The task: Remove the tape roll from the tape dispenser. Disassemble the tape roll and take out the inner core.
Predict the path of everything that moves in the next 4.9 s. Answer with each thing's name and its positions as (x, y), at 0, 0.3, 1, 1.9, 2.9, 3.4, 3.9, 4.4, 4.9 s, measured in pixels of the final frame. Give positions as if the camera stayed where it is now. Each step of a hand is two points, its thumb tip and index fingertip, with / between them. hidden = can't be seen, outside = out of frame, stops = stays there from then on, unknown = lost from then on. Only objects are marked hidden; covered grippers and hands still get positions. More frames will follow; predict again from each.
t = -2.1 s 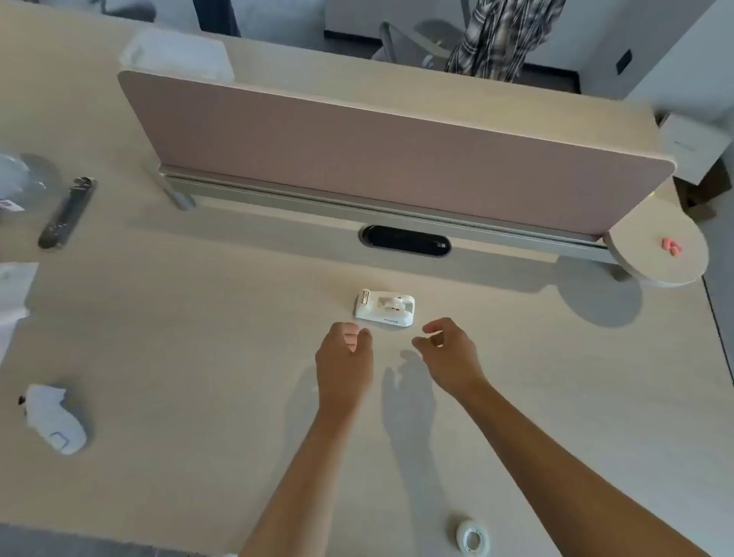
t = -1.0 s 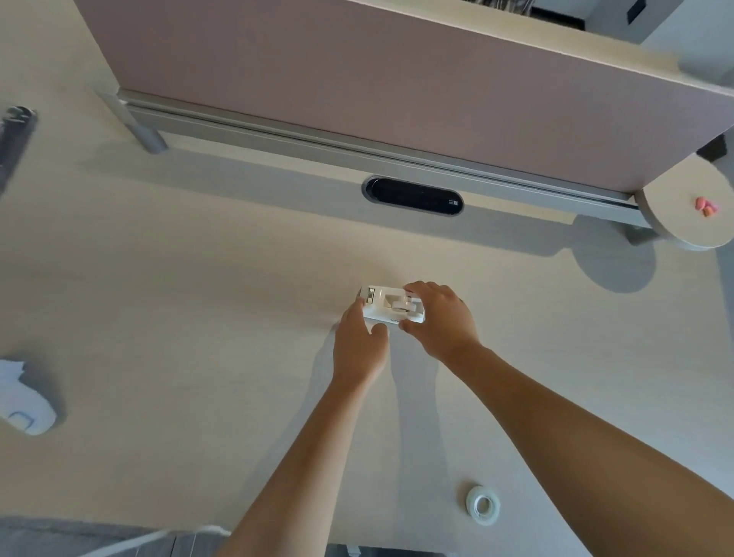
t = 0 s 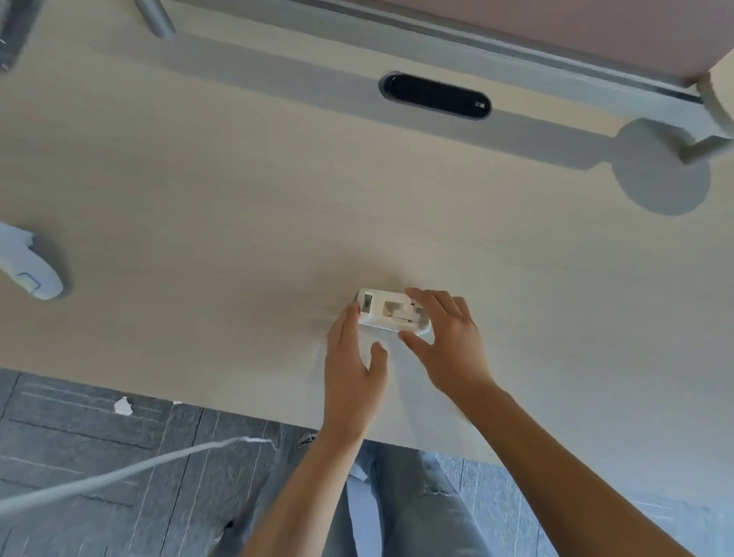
white tape dispenser: (392, 311) (392, 312) (395, 333) stops
thin, nearly empty white tape roll: (406, 311) (405, 313) (408, 317) (404, 357) (443, 454) (455, 552) outside (449, 533) (462, 477)
small white plastic inner core: hidden hidden (408, 322) hidden (446, 442) (458, 535) (449, 542) (454, 517) (476, 477)
left hand: (369, 347)/(356, 306) (376, 344)/(362, 295) (383, 355)/(378, 314) (384, 387)/(380, 346) (436, 457)/(442, 454) (448, 531)/(456, 555) (441, 550)/(451, 555) (447, 520)/(454, 544) (462, 470)/(466, 465)
right hand: (405, 336)/(409, 294) (401, 334)/(419, 299) (401, 340)/(414, 302) (406, 357)/(406, 355) (462, 454)/(454, 445) outside/(462, 544) outside/(448, 547) (462, 550)/(452, 515) (462, 488)/(474, 484)

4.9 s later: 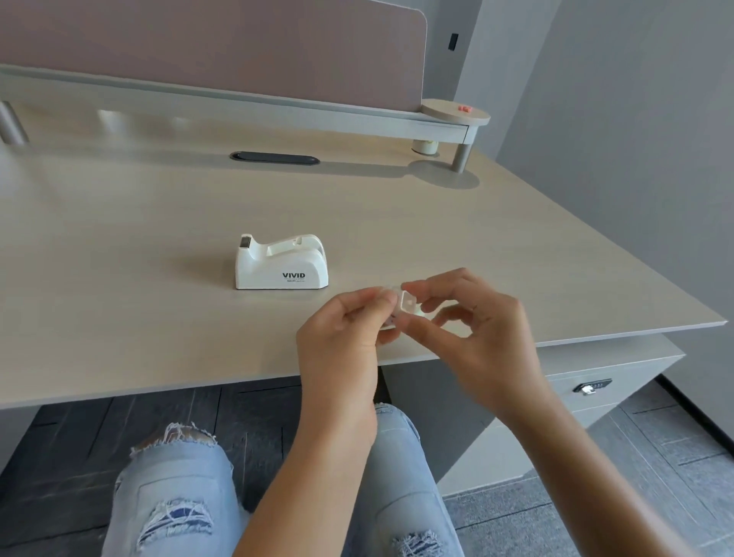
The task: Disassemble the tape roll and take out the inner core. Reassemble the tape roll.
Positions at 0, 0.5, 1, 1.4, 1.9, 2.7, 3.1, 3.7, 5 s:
thin, nearly empty white tape roll: (393, 308) (417, 271) (421, 274) (417, 269) stops
small white plastic inner core: (408, 303) (455, 275) (450, 277) (452, 277) (457, 299) (405, 256) (397, 242) (390, 266) (399, 282)
full clear tape roll: (405, 311) (405, 311) (405, 311) (406, 312) (396, 342) (384, 259) (380, 251) (374, 261) (388, 277)
left hand: (388, 298)/(392, 298) (399, 259)/(410, 266) (416, 255)/(415, 261) (405, 324)/(418, 302) (393, 355)/(396, 337) (369, 263)/(392, 253) (364, 277)/(391, 238) (379, 272)/(378, 254) (388, 291)/(379, 257)
right hand: (399, 318)/(405, 297) (452, 277)/(453, 267) (451, 279)/(447, 268) (452, 280)/(451, 269) (457, 306)/(456, 296) (405, 270)/(412, 244) (400, 250)/(398, 237) (405, 277)/(402, 251) (421, 285)/(412, 274)

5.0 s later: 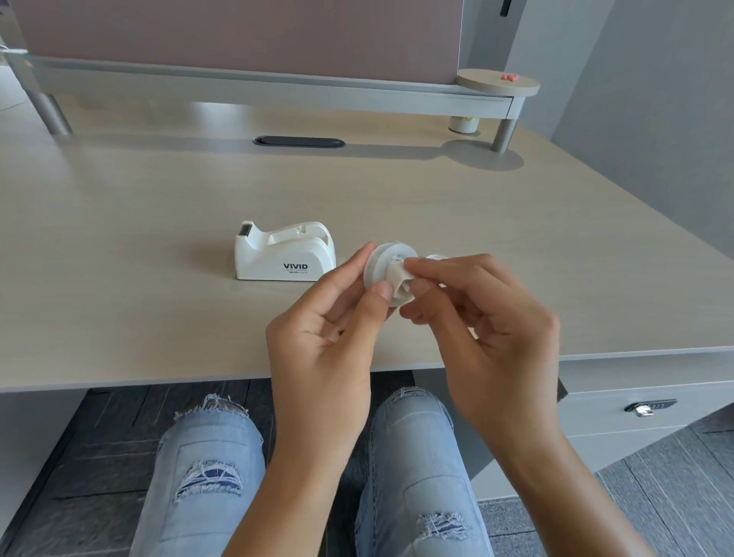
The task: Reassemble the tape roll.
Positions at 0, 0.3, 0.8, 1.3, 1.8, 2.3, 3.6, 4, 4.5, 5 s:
small white plastic inner core: (400, 279) (402, 281) (399, 284) (391, 292) (386, 289) (382, 303) (384, 304) (382, 306) stops
full clear tape roll: (391, 272) (392, 273) (387, 274) (380, 285) (377, 281) (375, 292) (386, 306) (384, 308) stops
left hand: (383, 290)/(374, 250) (389, 296)/(381, 255) (386, 300)/(378, 259) (375, 304)/(373, 264) (377, 305)/(375, 263) (365, 309)/(369, 270) (376, 316)/(374, 304) stops
right hand: (424, 285)/(413, 270) (421, 286)/(417, 266) (422, 293)/(414, 276) (413, 293)/(403, 279) (410, 293)/(400, 285) (399, 296)/(386, 286) (399, 312)/(396, 296) (396, 312)/(395, 296) (391, 317)/(391, 300) (393, 318)/(394, 304)

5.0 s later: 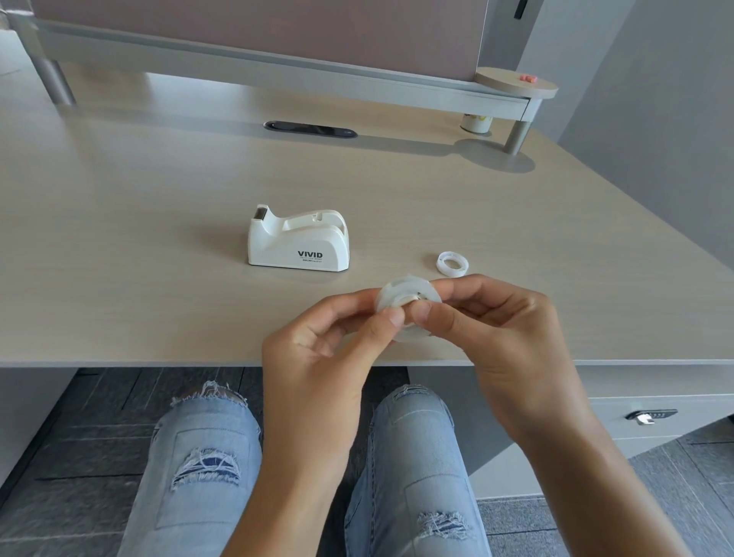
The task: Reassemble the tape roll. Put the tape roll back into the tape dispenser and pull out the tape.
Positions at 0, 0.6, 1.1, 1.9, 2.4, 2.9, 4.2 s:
small white plastic inner core: (408, 304) (411, 316) (405, 316) (350, 247) (335, 196) (316, 210) hidden
full clear tape roll: (408, 307) (411, 316) (407, 316) (369, 267) (357, 218) (341, 233) (334, 238)
left hand: (401, 314)/(395, 298) (398, 322)/(405, 306) (397, 318)/(394, 300) (331, 249)/(330, 230) (284, 229)/(268, 204) (296, 239)/(281, 216) (301, 241)/(222, 202)
right hand: (420, 312)/(419, 298) (425, 320)/(415, 312) (418, 321)/(410, 308) (361, 258)/(359, 240) (336, 199)/(341, 187) (320, 215)/(326, 205) (312, 216)/(309, 209)

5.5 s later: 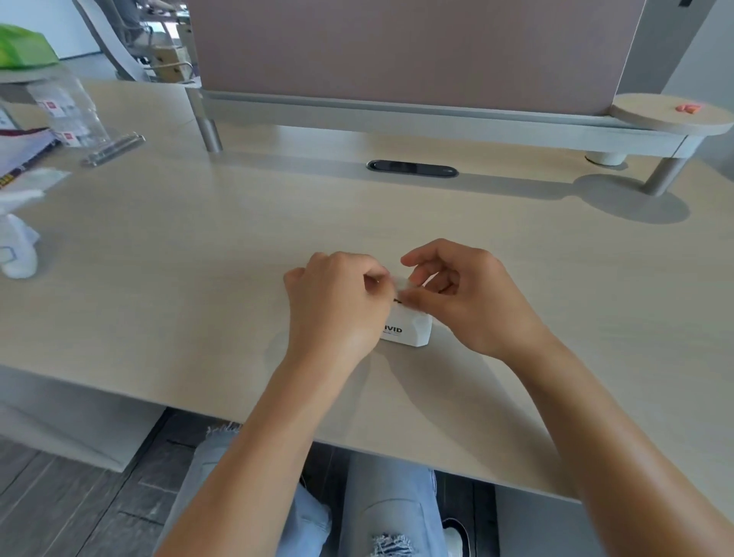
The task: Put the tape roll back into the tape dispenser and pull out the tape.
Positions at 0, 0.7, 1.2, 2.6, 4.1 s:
left hand: (382, 270)/(391, 282) (381, 270)/(385, 276) (340, 245)/(341, 255) (277, 278)/(289, 275) (315, 324)/(334, 291)
right hand: (405, 295)/(408, 268) (404, 297)/(404, 265) (388, 304)/(397, 261) (362, 259)/(375, 257) (387, 270)/(383, 261)

